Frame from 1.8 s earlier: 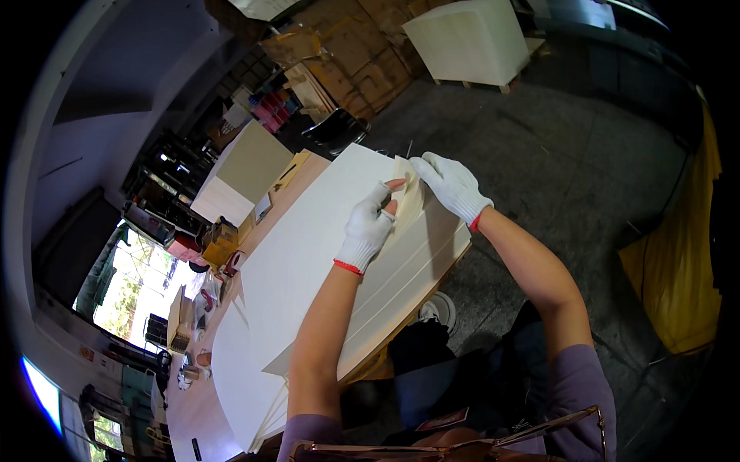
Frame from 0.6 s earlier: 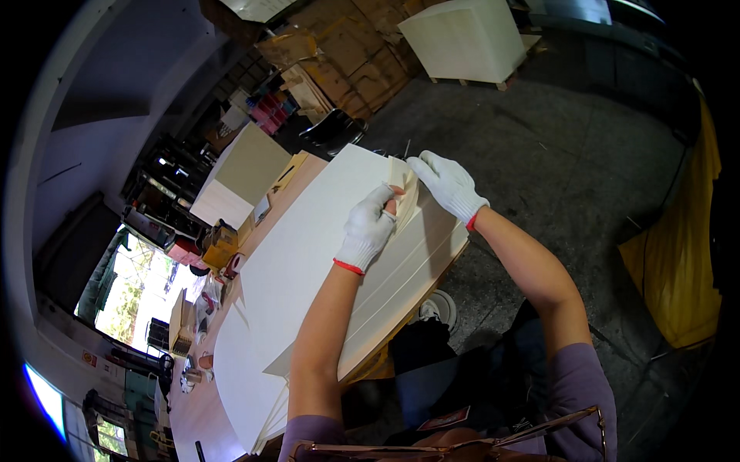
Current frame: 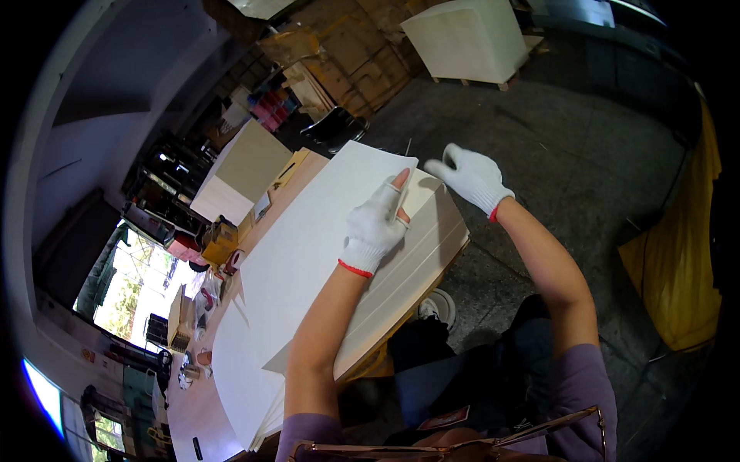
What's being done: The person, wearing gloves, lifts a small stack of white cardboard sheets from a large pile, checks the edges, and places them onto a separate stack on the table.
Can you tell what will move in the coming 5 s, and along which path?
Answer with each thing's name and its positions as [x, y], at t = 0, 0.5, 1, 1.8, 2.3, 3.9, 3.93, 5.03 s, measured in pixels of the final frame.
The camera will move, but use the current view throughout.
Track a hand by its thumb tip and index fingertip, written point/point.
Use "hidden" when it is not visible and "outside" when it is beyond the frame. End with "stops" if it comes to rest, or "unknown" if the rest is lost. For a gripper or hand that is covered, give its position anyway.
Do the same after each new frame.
left hand: [402, 209]/[406, 176] [402, 192]/[400, 173] [409, 209]/[403, 187] [408, 205]/[407, 187] [408, 207]/[405, 188] [404, 194]/[398, 176] [404, 195]/[399, 176] [407, 208]/[405, 189]
right hand: [429, 163]/[449, 165] [412, 181]/[430, 170] [417, 158]/[416, 166] [419, 162]/[422, 166] [418, 162]/[422, 165] [414, 185]/[429, 174] [412, 182]/[426, 174] [419, 163]/[420, 165]

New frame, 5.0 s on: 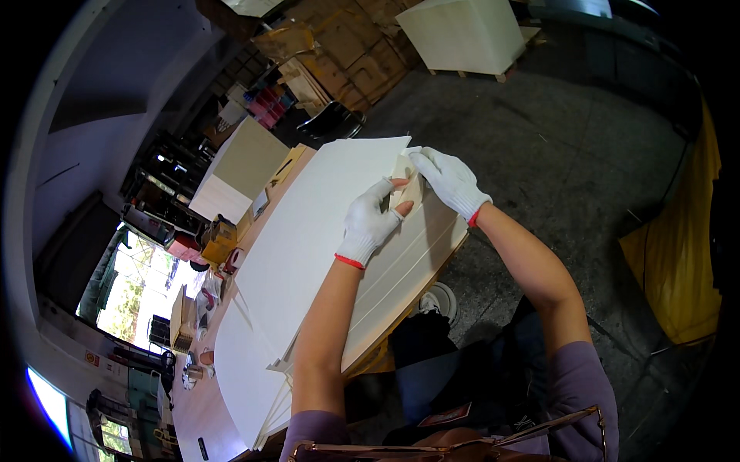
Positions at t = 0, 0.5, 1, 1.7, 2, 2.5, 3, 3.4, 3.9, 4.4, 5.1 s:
left hand: [404, 203]/[402, 183] [401, 200]/[401, 183] [398, 196]/[400, 179] [406, 205]/[406, 179] [400, 207]/[403, 177] [404, 186]/[396, 175] [406, 202]/[402, 183] [398, 195]/[400, 177] [398, 196]/[400, 179] [398, 195]/[403, 181] [408, 207]/[412, 178]
right hand: [415, 157]/[416, 159] [414, 158]/[418, 161] [413, 158]/[419, 163] [415, 158]/[424, 166] [429, 167]/[446, 170] [416, 179]/[432, 169] [416, 157]/[416, 161] [416, 159]/[417, 159] [417, 158]/[418, 159] [417, 159]/[420, 163] [420, 158]/[429, 164]

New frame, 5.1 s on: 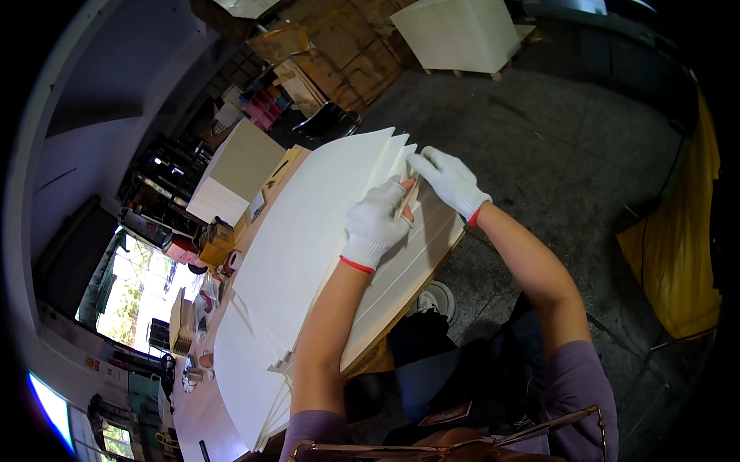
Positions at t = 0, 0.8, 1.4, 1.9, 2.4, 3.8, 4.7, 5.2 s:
fanned batch of white cardboard sheets: [302, 229] [300, 251] [344, 289] [357, 294] [210, 382] [243, 372] stops
fanned batch of white cardboard sheets: hidden hidden hidden hidden [277, 290] [277, 290] [310, 249] [310, 241]
left hand: [404, 206]/[407, 177] [360, 327]/[358, 318] [324, 351]/[338, 331] [311, 359]/[312, 343] [237, 452]/[234, 437] [276, 432]/[255, 427] [390, 206]/[391, 193] [402, 209]/[397, 184]
right hand: [415, 157]/[424, 163] [335, 239]/[340, 248] [456, 209]/[449, 220] [506, 217]/[496, 213] [243, 332]/[250, 329] [389, 386]/[389, 388] [400, 178]/[422, 166] [408, 153]/[416, 168]

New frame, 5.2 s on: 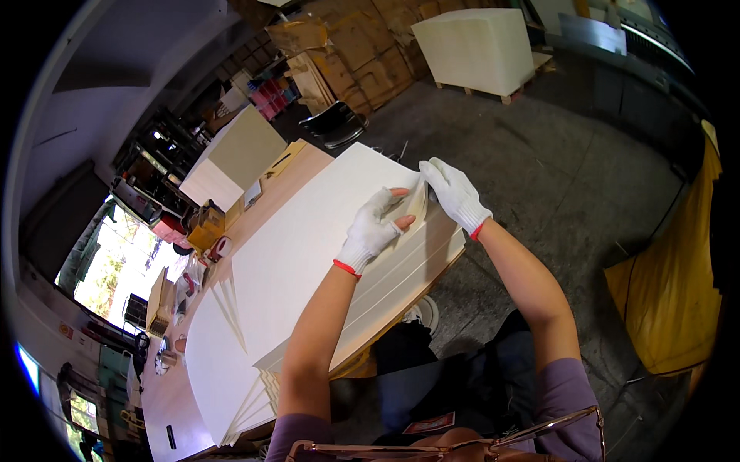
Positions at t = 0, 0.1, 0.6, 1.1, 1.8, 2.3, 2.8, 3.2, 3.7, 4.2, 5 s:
left hand: [408, 218]/[405, 193] [407, 219]/[403, 192] [401, 212]/[405, 197] [402, 213]/[404, 198] [407, 216]/[404, 202] [407, 222]/[410, 195] [405, 203]/[406, 182] [408, 215]/[408, 195] [406, 210]/[404, 190] [404, 210]/[408, 195] [409, 216]/[411, 199]
right hand: [423, 164]/[426, 180] [422, 164]/[423, 179] [422, 167]/[424, 176] [422, 169]/[426, 177] [421, 170]/[427, 178] [431, 170]/[445, 178] [425, 199]/[443, 189] [423, 171]/[424, 178] [426, 172]/[427, 179] [425, 173]/[428, 179] [425, 171]/[432, 187]

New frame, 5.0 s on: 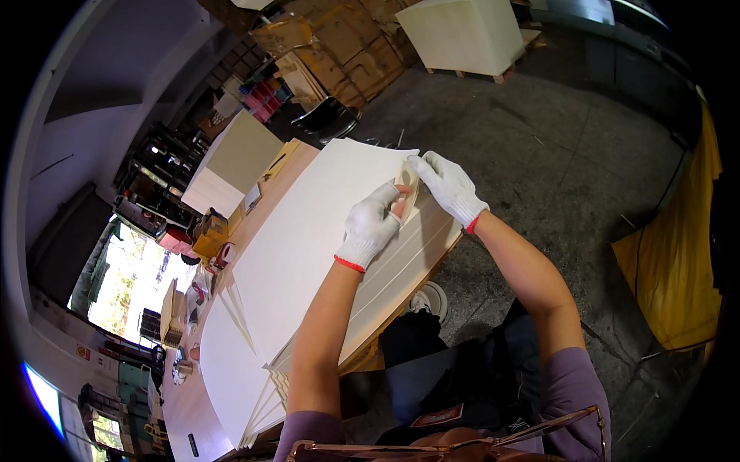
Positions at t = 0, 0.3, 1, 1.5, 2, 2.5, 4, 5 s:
left hand: [401, 205]/[402, 189] [401, 210]/[402, 181] [403, 196]/[400, 174] [407, 206]/[402, 183] stops
right hand: [411, 159]/[422, 174] [422, 157]/[432, 172] [408, 178]/[422, 173] [417, 161]/[416, 163] [415, 164]/[418, 164] [415, 165]/[417, 165] [429, 183]/[442, 183] [418, 164]/[417, 168]

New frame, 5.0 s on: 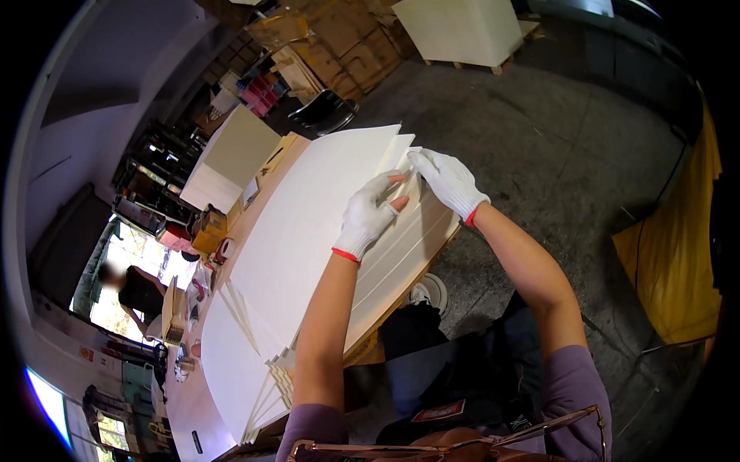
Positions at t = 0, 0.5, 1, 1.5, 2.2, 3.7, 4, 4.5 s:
fanned batch of white cardboard sheets: [303, 223] [302, 224] [305, 222] [304, 221] [299, 238] [341, 307] [221, 371] [228, 365]
left hand: [402, 199]/[399, 177] [403, 200]/[402, 179] [403, 200]/[401, 181] [393, 192]/[398, 178] [395, 197]/[396, 162] [299, 378]/[296, 361] [237, 446]/[235, 431] [241, 411]/[242, 405]
right hand: [413, 156]/[413, 159] [412, 158]/[414, 159] [413, 159]/[416, 160] [412, 159]/[418, 163] [421, 139]/[415, 147] [480, 204]/[467, 198] [246, 287]/[246, 280] [249, 358]/[256, 360]

